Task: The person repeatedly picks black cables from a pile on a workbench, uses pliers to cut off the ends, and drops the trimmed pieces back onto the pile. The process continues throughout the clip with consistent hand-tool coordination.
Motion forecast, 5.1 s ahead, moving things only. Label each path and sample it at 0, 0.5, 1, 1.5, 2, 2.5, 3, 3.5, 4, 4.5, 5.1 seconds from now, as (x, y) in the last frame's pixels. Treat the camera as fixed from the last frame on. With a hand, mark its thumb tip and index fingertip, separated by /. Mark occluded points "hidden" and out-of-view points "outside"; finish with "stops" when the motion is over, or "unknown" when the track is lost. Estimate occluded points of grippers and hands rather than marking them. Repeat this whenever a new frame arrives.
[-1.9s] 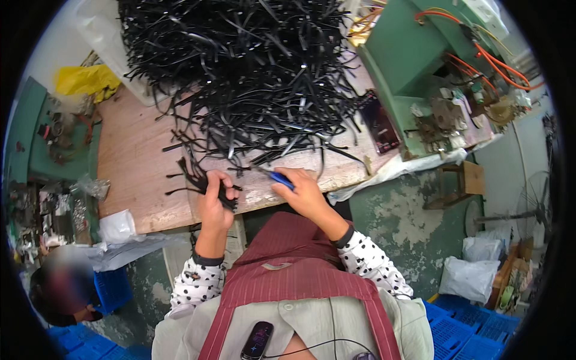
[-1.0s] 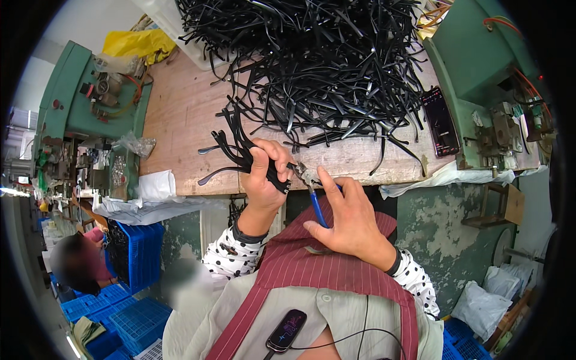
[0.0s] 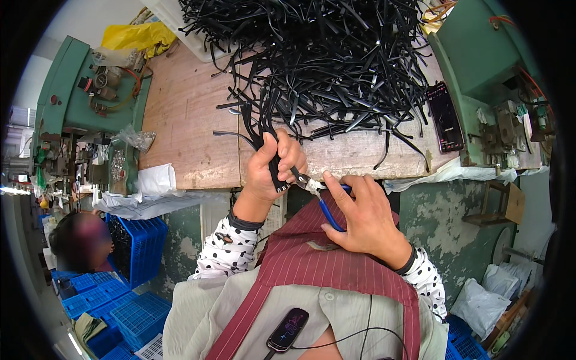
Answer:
blue-handled cutting pliers: (323, 197) (326, 189) (347, 185) (342, 181) (315, 183) (319, 188) (323, 192) (324, 191) (344, 189) (348, 189) (319, 183)
bundle of black plastic strips: (265, 148) (261, 151) (254, 86) (251, 115) (247, 143) (262, 135) (272, 138) (268, 149) (291, 113) (256, 93) (247, 137)
left hand: (261, 129)/(279, 154) (257, 136)/(276, 153) (263, 94)/(255, 91) (259, 105)/(268, 103) (261, 144)/(271, 133) (272, 133)/(284, 128) (278, 132)/(294, 129) (274, 140)/(289, 139) (285, 121)/(285, 112) (249, 107)/(250, 98) (242, 129)/(268, 140)
right hand: (330, 223)/(325, 172) (330, 212)/(333, 172) (341, 211)/(358, 169) (335, 211)/(352, 165) (313, 220)/(324, 161) (316, 225)/(326, 166) (325, 224)/(330, 168) (326, 216)/(330, 172) (339, 215)/(355, 171) (343, 215)/(360, 172) (320, 217)/(332, 164)

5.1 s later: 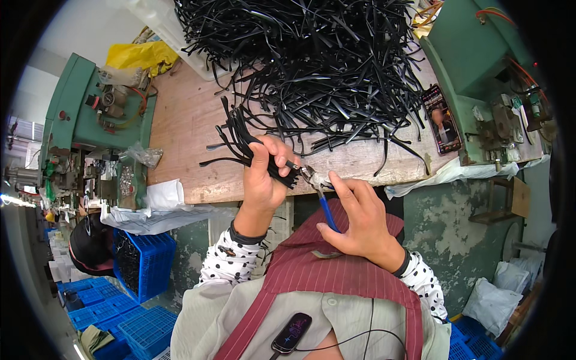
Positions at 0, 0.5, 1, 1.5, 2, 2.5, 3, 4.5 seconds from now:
blue-handled cutting pliers: (321, 192) (320, 193) (324, 201) (334, 193) (349, 189) (327, 194) (319, 196) (323, 203)
bundle of black plastic strips: (251, 151) (259, 153) (273, 152) (251, 153) (277, 129) (246, 149) (253, 161) (262, 158)
left hand: (246, 143)/(271, 153) (262, 147)/(283, 155) (268, 144)/(289, 164) (258, 141)/(270, 148) (272, 133)/(280, 120) (249, 139)/(265, 147) (267, 157)/(280, 159) (271, 153)/(286, 163)
right hand: (324, 224)/(332, 173) (321, 224)/(329, 173) (335, 224)/(331, 177) (334, 214)/(343, 172) (346, 215)/(361, 171) (328, 224)/(336, 176) (321, 229)/(329, 175) (325, 237)/(330, 185)

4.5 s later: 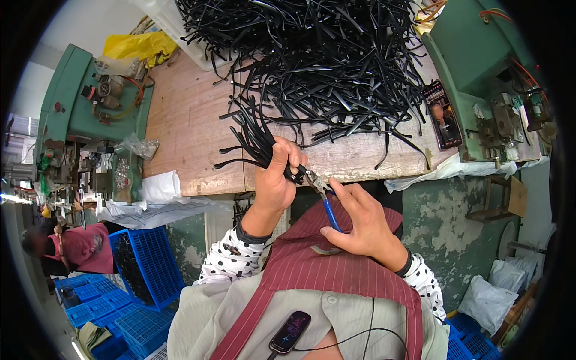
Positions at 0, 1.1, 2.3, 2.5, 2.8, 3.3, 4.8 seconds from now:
blue-handled cutting pliers: (324, 195) (344, 208) (330, 192) (328, 191) (330, 200) (330, 198) (328, 191)
bundle of black plastic strips: hidden (280, 164) (269, 151) (267, 152) (272, 145) (274, 146) (270, 142)
left hand: (273, 143)/(287, 154) (278, 165)/(280, 159) (262, 135)/(286, 147) (263, 138)/(287, 148) (270, 123)/(288, 146) (275, 126)/(290, 149) (270, 127)/(288, 143)
right hand: (326, 231)/(331, 177) (343, 243)/(339, 194) (331, 225)/(344, 173) (329, 225)/(342, 172) (331, 240)/(337, 183) (342, 223)/(342, 180) (328, 225)/(343, 174)

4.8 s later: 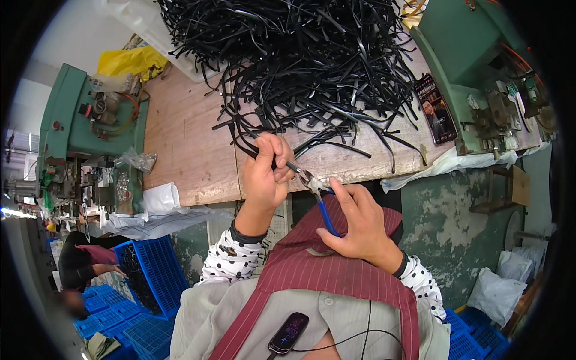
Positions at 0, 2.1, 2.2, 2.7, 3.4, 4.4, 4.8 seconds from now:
blue-handled cutting pliers: (320, 195) (344, 199) (342, 197) (320, 195) (319, 198) (326, 196) (325, 199)
bundle of black plastic strips: (258, 150) (284, 163) (277, 162) (257, 156) (259, 160) (265, 136) (298, 72)
left hand: (256, 136)/(276, 150) (307, 164)/(306, 157) (300, 161)/(300, 155) (256, 144)/(277, 158) (263, 151)/(281, 162) (272, 131)/(284, 133) (297, 81)/(300, 70)
right hand: (323, 229)/(332, 177) (337, 224)/(355, 180) (335, 224)/(353, 179) (323, 227)/(333, 175) (321, 233)/(329, 180) (330, 222)/(337, 180) (328, 226)/(336, 183)

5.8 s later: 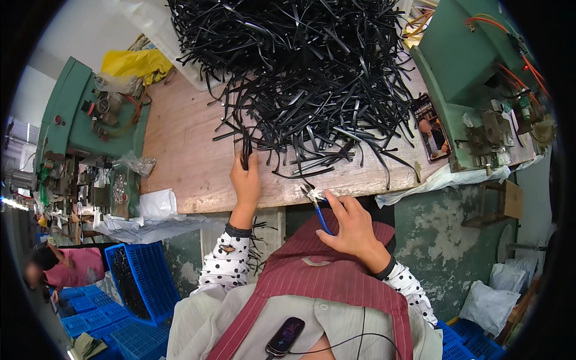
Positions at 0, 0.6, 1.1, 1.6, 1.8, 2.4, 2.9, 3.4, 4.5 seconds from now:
blue-handled cutting pliers: (318, 202) (310, 207) (312, 213) (315, 215) (314, 210) (322, 208) (303, 203) (294, 187) (304, 212)
bundle of black plastic strips: (246, 149) (253, 163) (267, 165) (277, 167) (263, 167) (282, 114) (246, 140) (230, 164) (247, 162)
left hand: (252, 151)/(252, 151) (242, 159)/(272, 167) (253, 150)/(277, 168) (264, 150)/(283, 173) (254, 158)/(277, 172) (289, 115)/(279, 116) (258, 144)/(250, 130) (233, 152)/(247, 164) (244, 146)/(260, 165)
right hand: (321, 232)/(327, 191) (313, 240)/(321, 188) (315, 248)/(319, 197) (326, 240)/(323, 198) (323, 238)/(325, 196) (323, 237)/(333, 194) (315, 223)/(306, 188) (301, 218)/(300, 174) (315, 242)/(309, 195)

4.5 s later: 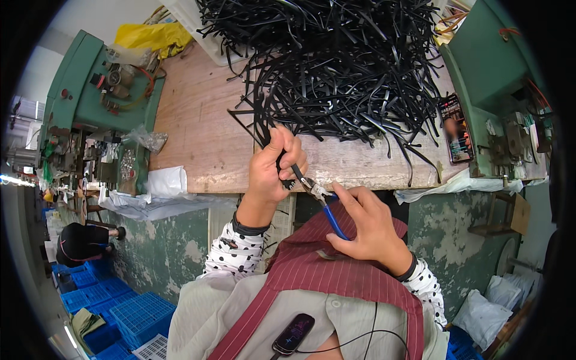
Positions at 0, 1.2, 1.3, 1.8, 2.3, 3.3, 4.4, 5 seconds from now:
blue-handled cutting pliers: (325, 202) (336, 193) (331, 195) (323, 195) (325, 197) (335, 192) stops
bundle of black plastic strips: (270, 142) (254, 125) (256, 137) (260, 141) (271, 137) (279, 124) (270, 119) (259, 134)
left hand: (268, 125)/(284, 147) (265, 128)/(262, 122) (266, 137)/(262, 132) (263, 139)/(284, 144) (274, 134)/(291, 145) (296, 123)/(298, 130) (283, 121)/(286, 120) (276, 142)/(276, 136)
right hand: (333, 234)/(333, 184) (335, 223)/(349, 178) (332, 224)/(345, 178) (326, 231)/(337, 177) (325, 236)/(335, 183) (334, 222)/(349, 177) stops

